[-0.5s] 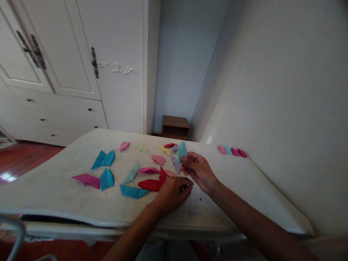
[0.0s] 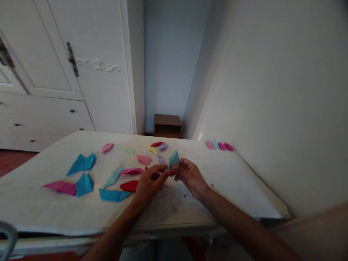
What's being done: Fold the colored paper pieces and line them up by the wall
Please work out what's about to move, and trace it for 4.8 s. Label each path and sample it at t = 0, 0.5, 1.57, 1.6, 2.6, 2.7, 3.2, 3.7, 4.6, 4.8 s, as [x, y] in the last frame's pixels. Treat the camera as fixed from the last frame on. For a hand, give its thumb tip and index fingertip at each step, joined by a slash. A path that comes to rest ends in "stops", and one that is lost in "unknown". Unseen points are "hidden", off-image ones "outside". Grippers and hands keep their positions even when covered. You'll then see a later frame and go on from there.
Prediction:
light blue folded paper: [173, 159] [186, 161] [236, 152] [236, 153] [236, 152] [235, 152] [236, 153] [238, 156] stops
left hand: [171, 171]/[170, 169] [177, 180]/[175, 178] [177, 183]/[177, 184] [177, 183]/[177, 184] [176, 183]/[175, 184] [176, 183]/[176, 184] [177, 183]/[176, 184] [174, 180]/[176, 182] [91, 165]/[93, 162] [82, 166]/[78, 165]
right hand: [173, 167]/[175, 167] [185, 167]/[184, 167] [235, 152]/[236, 158] [235, 152]/[237, 158] [237, 157]/[235, 156] [237, 158]/[235, 156] [236, 157]/[234, 152] [196, 159]/[192, 159] [171, 172]/[167, 173] [171, 172]/[168, 174]

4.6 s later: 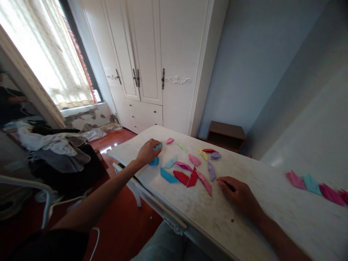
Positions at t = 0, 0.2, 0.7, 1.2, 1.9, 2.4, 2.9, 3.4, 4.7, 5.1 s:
bright blue folded paper: [158, 146] [159, 147] [161, 147] [174, 144] [228, 166] [230, 167] [232, 176] stops
left hand: [161, 148]/[162, 146] [156, 147]/[154, 145] [160, 150]/[158, 148] [172, 147]/[169, 140] [232, 174]/[223, 173] [234, 166]/[228, 169] [234, 173]/[231, 176] stops
right hand: [220, 182]/[215, 182] [220, 182]/[215, 183] [219, 183]/[214, 183] [219, 182]/[215, 183] [232, 175]/[227, 175] [235, 172]/[234, 179] [236, 170]/[233, 173] [237, 172]/[234, 178] [237, 171]/[235, 174] [245, 176]/[238, 180]

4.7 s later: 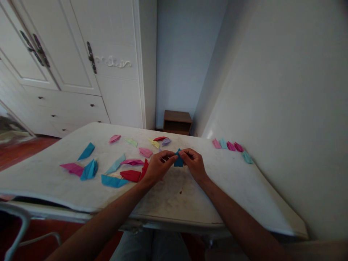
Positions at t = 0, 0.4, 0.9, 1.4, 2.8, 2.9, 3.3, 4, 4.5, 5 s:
bright blue folded paper: [179, 159] [177, 158] [201, 151] [223, 154] [238, 155] stops
light pink folded paper: [146, 152] [146, 152] [146, 152] [146, 152] [146, 152] [146, 152] [146, 152] [146, 152] [142, 153] [150, 145]
left hand: [177, 156]/[176, 157] [177, 155]/[175, 157] [199, 148]/[198, 149] [220, 151]/[219, 151] [234, 157]/[236, 153] [230, 160]/[234, 157] [205, 175]/[209, 172] [176, 184]/[181, 185] [176, 184]/[179, 185] [176, 180]/[182, 182]
right hand: [179, 152]/[179, 155] [185, 154]/[182, 159] [207, 157]/[203, 163] [223, 156]/[218, 163] [225, 153]/[220, 159] [226, 152]/[220, 159] [219, 156]/[215, 162] [169, 147]/[169, 148] [147, 153]/[147, 153] [151, 147]/[157, 144]

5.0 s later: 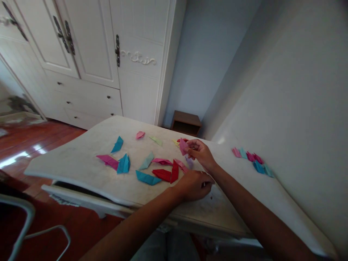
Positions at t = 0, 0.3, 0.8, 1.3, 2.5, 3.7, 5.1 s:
light pink folded paper: [184, 146] [202, 149] [210, 161] [214, 165] [248, 162] stops
left hand: [209, 185]/[214, 187] [201, 158]/[199, 157] [208, 164]/[206, 167] [212, 167]/[208, 170] [211, 170]/[211, 181] [211, 175]/[210, 185] [139, 139]/[141, 135]
right hand: [185, 149]/[188, 146] [204, 151]/[204, 150] [214, 164]/[212, 162] [218, 168]/[216, 167] [247, 168]/[244, 165] [241, 168]/[236, 167] [229, 179]/[225, 177]

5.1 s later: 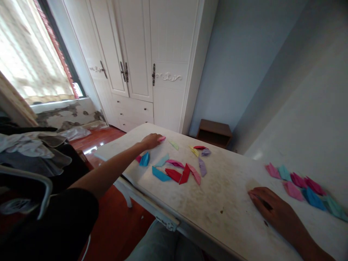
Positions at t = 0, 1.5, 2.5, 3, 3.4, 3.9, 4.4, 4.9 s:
pink folded paper: [162, 138] [247, 175] [275, 178] [282, 183] [287, 184] [290, 183] [294, 183] [287, 183]
left hand: [159, 142]/[162, 138] [234, 165]/[237, 168] [265, 172]/[265, 170] [274, 176]/[269, 168] [276, 187]/[272, 184] [277, 174]/[276, 172] [280, 176]/[273, 173] [283, 189]/[279, 178]
right hand: [251, 197]/[248, 195] [256, 191]/[252, 194] [292, 188]/[286, 190] [325, 191]/[316, 193] [323, 191]/[314, 193] [323, 190]/[313, 192] [321, 190]/[311, 191] [328, 191]/[318, 192]

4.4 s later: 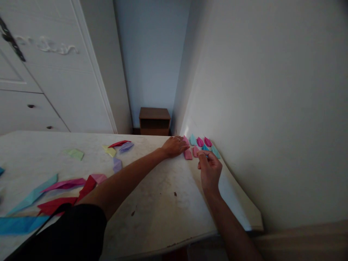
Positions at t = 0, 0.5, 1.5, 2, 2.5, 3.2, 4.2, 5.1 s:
lavender folded paper: [126, 146] [126, 146] [126, 146] [126, 146] [126, 146] [128, 149] [116, 164] [93, 191]
left hand: [189, 147]/[186, 146] [190, 157]/[189, 149] [158, 188]/[159, 192] [96, 214]/[102, 219] [94, 212]/[102, 215] [94, 211]/[104, 213] [86, 197]/[92, 184] [81, 202]/[100, 204]
right hand: [200, 152]/[198, 154] [203, 151]/[201, 154] [173, 171]/[172, 173] [171, 172]/[173, 172] [128, 165]/[132, 162] [122, 153]/[121, 147] [114, 156]/[122, 159] [80, 196]/[92, 189]

